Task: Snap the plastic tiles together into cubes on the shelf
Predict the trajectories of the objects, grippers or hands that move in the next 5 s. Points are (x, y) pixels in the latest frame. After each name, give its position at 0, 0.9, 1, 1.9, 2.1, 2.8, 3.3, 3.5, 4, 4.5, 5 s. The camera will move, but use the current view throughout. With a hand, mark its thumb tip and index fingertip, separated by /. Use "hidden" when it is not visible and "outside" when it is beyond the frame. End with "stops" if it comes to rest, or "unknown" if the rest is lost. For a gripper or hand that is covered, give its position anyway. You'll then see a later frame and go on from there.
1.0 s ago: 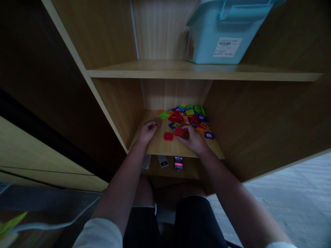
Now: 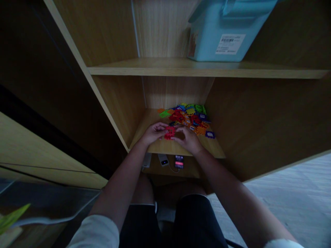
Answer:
left hand: (169, 132)/(168, 128) (166, 141)/(169, 127) (166, 141)/(169, 128) (166, 140)/(169, 130) (166, 140)/(169, 130) (166, 139)/(168, 130) stops

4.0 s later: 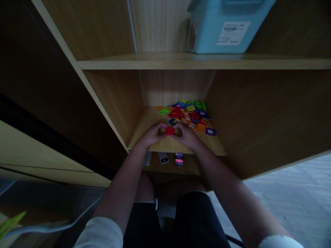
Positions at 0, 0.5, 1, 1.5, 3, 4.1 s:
red square plastic tile: hidden hidden hidden hidden (182, 119) (167, 130)
left hand: (167, 136)/(168, 128) (167, 135)/(168, 128) (167, 135)/(168, 128) (165, 134)/(167, 128) (161, 131)/(165, 128) (164, 130)/(162, 134)
right hand: (172, 136)/(173, 129) (172, 136)/(173, 129) (172, 136)/(173, 129) (181, 125)/(183, 122) (185, 125)/(182, 119) (170, 138)/(169, 133)

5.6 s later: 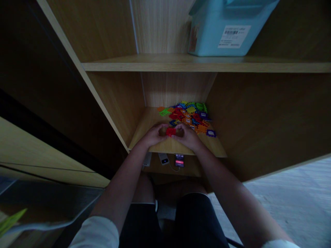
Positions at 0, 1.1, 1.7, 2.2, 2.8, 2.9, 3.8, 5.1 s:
red square plastic tile: hidden hidden hidden hidden (189, 119) (186, 122) (187, 123) (175, 129)
left hand: (168, 137)/(169, 127) (169, 137)/(169, 128) (167, 133)/(168, 126) (167, 133)/(167, 126) (167, 132)/(167, 126) (166, 131)/(166, 126) (165, 130)/(165, 126) (168, 130)/(168, 130)
right hand: (173, 136)/(176, 130) (173, 135)/(175, 129) (189, 122)/(190, 121) (188, 121)/(190, 120) (192, 122)/(191, 117) (191, 123)/(188, 121) (188, 124)/(192, 119) (175, 136)/(178, 126)

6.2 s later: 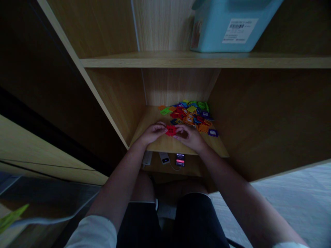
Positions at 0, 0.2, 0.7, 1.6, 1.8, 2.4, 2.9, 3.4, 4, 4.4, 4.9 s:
left hand: (168, 130)/(167, 133) (168, 129)/(167, 130) (171, 137)/(169, 124) (171, 136)/(170, 126) (171, 136)/(170, 126) (171, 136)/(170, 126) (171, 136)/(170, 126) (170, 131)/(168, 126) stops
right hand: (174, 137)/(174, 127) (175, 134)/(176, 127) (175, 133)/(176, 127) (175, 134)/(176, 128) (175, 134)/(176, 128) (175, 134)/(176, 128) (175, 134)/(176, 128) (198, 123)/(198, 119) (187, 129)/(186, 128) (186, 129)/(187, 126) (186, 129)/(190, 125)

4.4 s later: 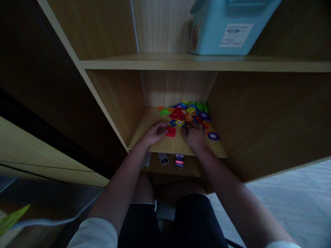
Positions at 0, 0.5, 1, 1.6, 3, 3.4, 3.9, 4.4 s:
red square plastic tile: hidden hidden hidden (191, 119) (172, 130) (172, 130) stops
right hand: (185, 130)/(186, 127) (185, 130)/(189, 126) (192, 125)/(195, 122) (195, 122)/(195, 119) (176, 136)/(174, 134) (174, 136)/(176, 127) (174, 135)/(174, 124) (175, 133)/(177, 126)

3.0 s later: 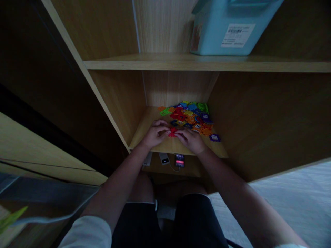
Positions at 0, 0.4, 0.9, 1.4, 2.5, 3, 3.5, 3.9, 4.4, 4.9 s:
right hand: (177, 136)/(175, 134) (175, 136)/(177, 126) (175, 135)/(175, 124) (176, 133)/(178, 126) (174, 134)/(176, 129) (174, 134)/(175, 129) (175, 133)/(175, 129) (189, 125)/(192, 123) (190, 127)/(197, 124) (190, 126)/(196, 122)

